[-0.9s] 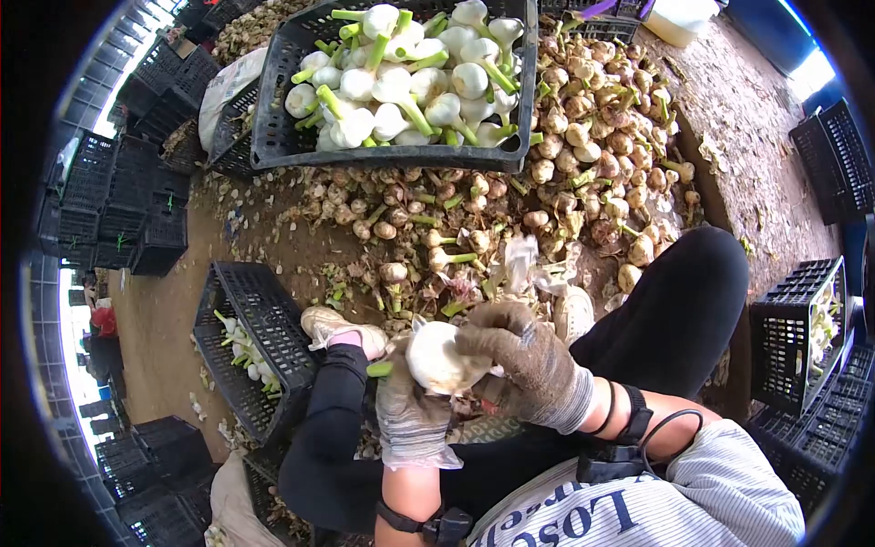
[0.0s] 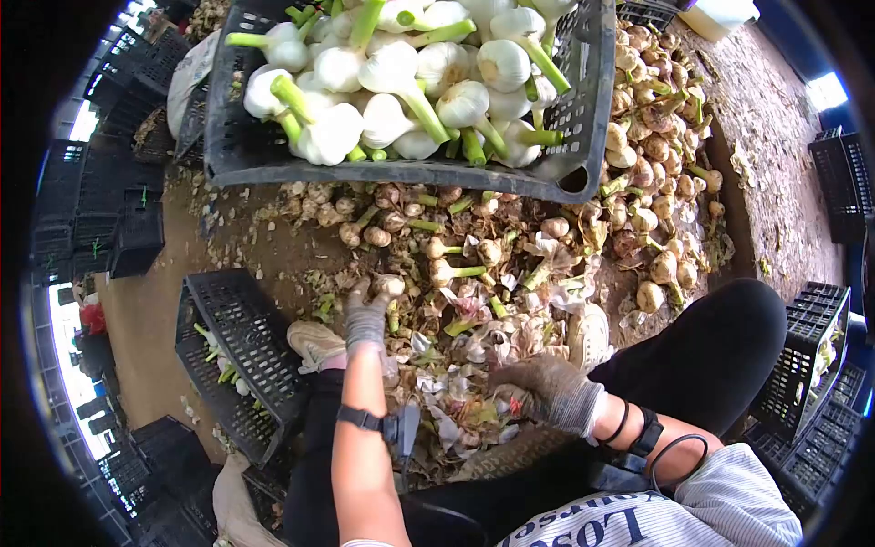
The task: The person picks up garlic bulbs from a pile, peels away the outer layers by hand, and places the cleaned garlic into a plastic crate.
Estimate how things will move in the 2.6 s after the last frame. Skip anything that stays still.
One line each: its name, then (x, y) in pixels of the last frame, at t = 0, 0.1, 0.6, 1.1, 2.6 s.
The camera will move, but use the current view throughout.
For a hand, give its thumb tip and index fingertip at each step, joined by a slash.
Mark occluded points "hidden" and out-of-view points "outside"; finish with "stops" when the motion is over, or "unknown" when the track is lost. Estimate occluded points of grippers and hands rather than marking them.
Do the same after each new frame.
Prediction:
garlic bulb with green stem: (390, 286) (390, 283) (411, 399) (463, 488) (415, 476)
small red-handled knife: (513, 405) (510, 404) (500, 449) (538, 503) (751, 381)
left hand: (386, 293)/(368, 277) (404, 284)/(382, 272) (416, 456)/(381, 358) (463, 534)/(434, 470) (428, 536)/(393, 518)
right hand: (503, 388)/(497, 371) (497, 397)/(497, 378) (476, 446)/(465, 404) (512, 507)/(491, 469) (745, 356)/(728, 330)

